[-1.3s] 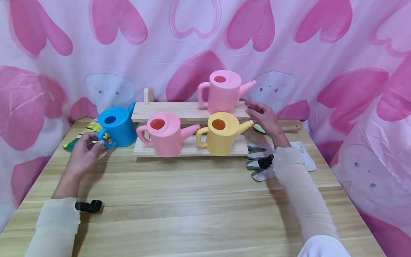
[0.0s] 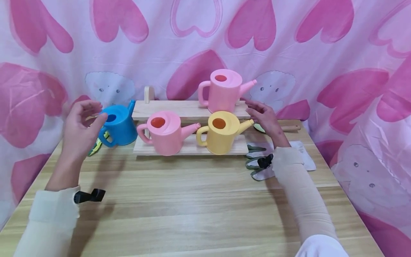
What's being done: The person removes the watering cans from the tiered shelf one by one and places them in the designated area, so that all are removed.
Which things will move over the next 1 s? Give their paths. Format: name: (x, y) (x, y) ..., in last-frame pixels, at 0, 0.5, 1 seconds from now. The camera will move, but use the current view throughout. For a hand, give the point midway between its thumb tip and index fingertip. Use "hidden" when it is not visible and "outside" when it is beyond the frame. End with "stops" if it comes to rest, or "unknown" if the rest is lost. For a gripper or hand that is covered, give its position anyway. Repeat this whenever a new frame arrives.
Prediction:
left hand: (100, 107) (148, 89) (184, 85)

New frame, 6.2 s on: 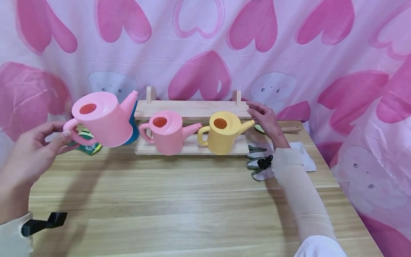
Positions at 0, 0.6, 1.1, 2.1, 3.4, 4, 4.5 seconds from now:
light pink watering can: (105, 120) (115, 136) (117, 141) (118, 149) stops
left hand: (72, 130) (83, 151) (87, 160) (91, 167) (86, 159) (120, 141) (137, 131)

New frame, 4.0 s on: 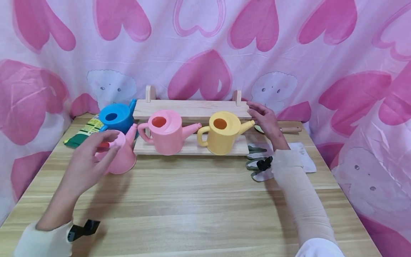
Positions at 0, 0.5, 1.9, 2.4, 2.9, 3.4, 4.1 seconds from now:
pink watering can: (167, 132) (167, 132) (164, 134) (163, 137) (162, 140) (160, 143) (153, 154)
left hand: (118, 141) (136, 131) (142, 135) (142, 141) (142, 148) (139, 154) (130, 167)

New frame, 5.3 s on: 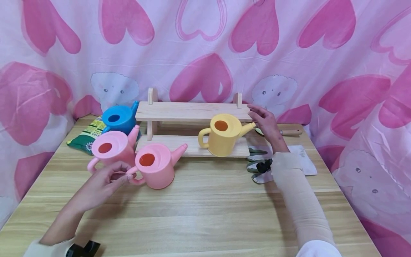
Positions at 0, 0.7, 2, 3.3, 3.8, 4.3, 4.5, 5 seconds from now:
left hand: (132, 176) (133, 175) (171, 159) (206, 132) (206, 131) (207, 134) (207, 136) (207, 142)

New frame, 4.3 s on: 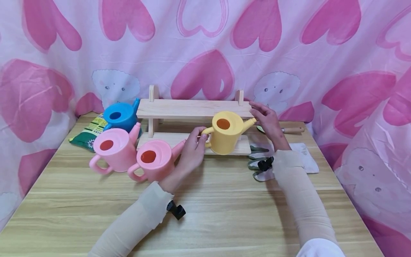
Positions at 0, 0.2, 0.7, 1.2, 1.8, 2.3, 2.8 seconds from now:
yellow watering can: (225, 133) (226, 133) (226, 136) (225, 153) (221, 163) (219, 165) (218, 165)
left hand: (208, 132) (208, 134) (208, 139) (204, 155) (199, 165) stops

